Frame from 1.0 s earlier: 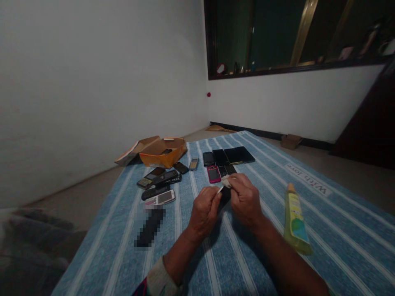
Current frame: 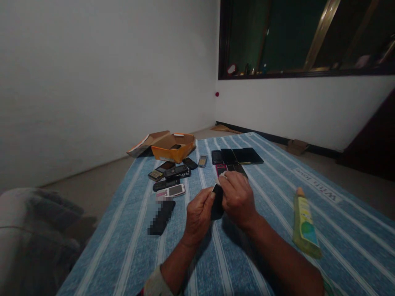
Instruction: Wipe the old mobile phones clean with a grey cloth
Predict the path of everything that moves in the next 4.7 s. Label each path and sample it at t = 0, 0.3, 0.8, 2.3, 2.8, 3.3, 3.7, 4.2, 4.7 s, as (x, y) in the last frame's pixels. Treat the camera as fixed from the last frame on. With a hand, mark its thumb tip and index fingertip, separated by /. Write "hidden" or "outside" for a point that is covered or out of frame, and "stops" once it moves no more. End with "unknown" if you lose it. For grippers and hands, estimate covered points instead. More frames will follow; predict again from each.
white smartphone: (217, 201) (217, 201) (217, 199) (215, 195) (217, 195) (214, 197) (214, 197) (223, 191) (224, 205)
grey cloth: (223, 175) (222, 178) (232, 177) (229, 180) (227, 188) (225, 182) (224, 198) hidden hidden
left hand: (214, 193)/(220, 189) (213, 193)/(219, 189) (210, 192)/(212, 188) (209, 181)/(208, 174) (212, 180)/(215, 181) (208, 181)/(213, 184) (208, 181)/(213, 185) (214, 179)/(218, 180) (188, 203)/(194, 206)
right hand: (222, 183)/(216, 186) (225, 186)/(216, 183) (239, 182)/(226, 178) (231, 182)/(224, 179) (231, 191)/(220, 189) (228, 189)/(220, 190) (226, 204)/(222, 209) (237, 185)/(226, 184) (197, 203)/(196, 208)

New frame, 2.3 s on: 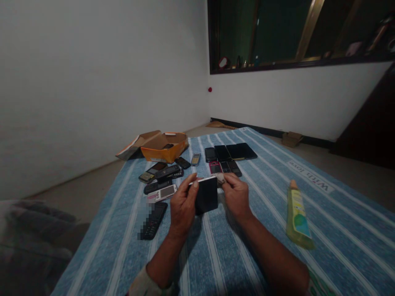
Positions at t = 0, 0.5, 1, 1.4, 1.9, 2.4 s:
white smartphone: (206, 196) (207, 196) (204, 198) (204, 199) (213, 191) (216, 205)
grey cloth: (220, 179) (218, 187) (216, 181) (217, 197) hidden hidden
left hand: (198, 182)/(198, 175) (201, 180)/(206, 181) (197, 182)/(203, 185) (197, 183)/(203, 186) (203, 179)/(208, 180) (178, 206)/(185, 208)
right hand: (222, 181)/(214, 178) (223, 190)/(211, 189) (219, 189)/(210, 190) (219, 203)/(215, 209) (228, 184)/(217, 184) (187, 205)/(187, 210)

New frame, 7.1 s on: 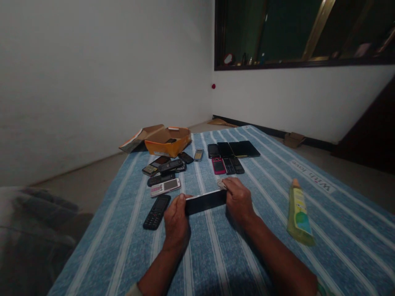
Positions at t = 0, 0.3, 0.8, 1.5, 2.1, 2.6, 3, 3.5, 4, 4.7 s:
white smartphone: (206, 201) (206, 195) (205, 195) (203, 199) (207, 198) (210, 207) (217, 207) (216, 208) stops
grey cloth: (222, 183) (230, 184) (228, 185) (217, 181) (226, 183) (223, 196) (230, 202) (225, 202) (226, 194) (234, 197)
left hand: (184, 192)/(192, 198) (183, 189)/(191, 196) (183, 191)/(191, 196) (189, 193)/(197, 197) (191, 196)/(198, 199) (202, 215)/(206, 205) (209, 232)/(217, 211) (209, 229)/(204, 203) (209, 232)/(202, 209) (208, 234)/(202, 209)
right hand: (230, 188)/(218, 183) (236, 188)/(225, 186) (232, 190)/(226, 193) (211, 196)/(207, 188) (227, 186)/(223, 190) (223, 203)/(219, 204) (230, 207)/(226, 207) (222, 215)/(217, 208) (226, 200)/(222, 200) (234, 201)/(231, 202)

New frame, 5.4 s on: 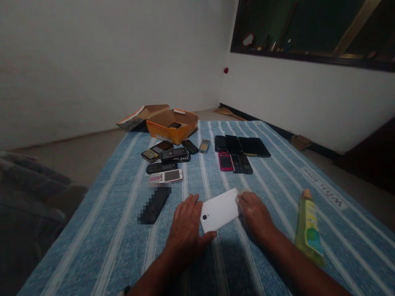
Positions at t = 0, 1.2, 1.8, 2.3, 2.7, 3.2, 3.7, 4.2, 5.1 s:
white smartphone: (220, 210) (219, 211) (228, 205) (217, 211) (222, 207) (222, 210) (222, 205) (223, 206) (229, 200)
grey cloth: (239, 199) (215, 201) (208, 201) (228, 196) (223, 215) (238, 208) (222, 216) (247, 197) (211, 202)
left hand: (208, 233)/(202, 205) (210, 233)/(201, 200) (209, 231)/(200, 198) (211, 234)/(203, 200) (210, 231)/(204, 206) (211, 236)/(205, 207) (208, 234)/(203, 206) (209, 229)/(206, 203) (207, 228)/(206, 201)
right hand: (240, 203)/(236, 205) (211, 211)/(210, 212) (204, 213)/(204, 214) (227, 205)/(223, 204) (220, 229)/(214, 225) (238, 222)/(231, 214) (222, 230)/(215, 223) (252, 203)/(243, 201) (209, 215)/(205, 213)

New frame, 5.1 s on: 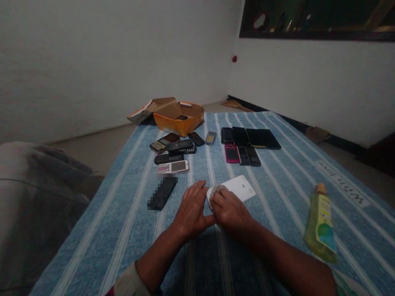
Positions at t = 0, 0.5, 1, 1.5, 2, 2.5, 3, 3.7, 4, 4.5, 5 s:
white smartphone: (234, 191) (235, 189) (235, 190) (227, 194) (234, 191) (232, 192) (224, 196) (226, 195) (228, 194) (223, 193) (223, 195)
grey cloth: (215, 192) (209, 195) (211, 194) (217, 191) (223, 187) (229, 184) (235, 180) (243, 184) (248, 196) (234, 177) (233, 177)
right hand: (213, 204)/(210, 203) (214, 205)/(211, 204) (216, 194)/(214, 199) (221, 192)/(219, 196) (217, 194)/(215, 196) (220, 192)/(219, 194) (237, 182)/(234, 185) (248, 186)/(245, 189) (257, 200)/(249, 202) (237, 182)/(234, 183) (234, 179)/(233, 182)

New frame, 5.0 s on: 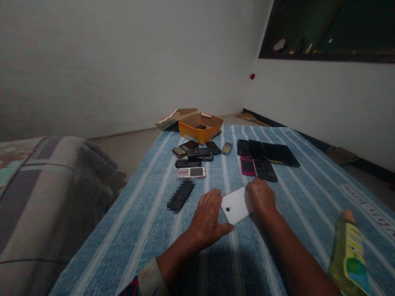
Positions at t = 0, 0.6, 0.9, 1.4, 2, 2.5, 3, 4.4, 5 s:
white smartphone: (238, 205) (240, 203) (246, 198) (250, 197) (238, 203) stops
grey cloth: (249, 188) (253, 184) (252, 184) (249, 185) (245, 187) (242, 194) (243, 203) (237, 202) (233, 192)
left hand: (230, 230)/(227, 203) (229, 228)/(226, 202) (229, 226)/(225, 200) (227, 222)/(226, 199) (228, 226)/(225, 201) (229, 227)/(225, 201) (229, 227)/(226, 201) (229, 227)/(226, 201) (228, 223)/(225, 199)
right hand: (250, 190)/(248, 193) (256, 186)/(254, 188) (235, 199)/(232, 200) (228, 201)/(226, 201) (247, 188)/(244, 190) (246, 200)/(243, 201) (248, 210)/(243, 211) (240, 206)/(237, 206) (237, 195)/(234, 196)

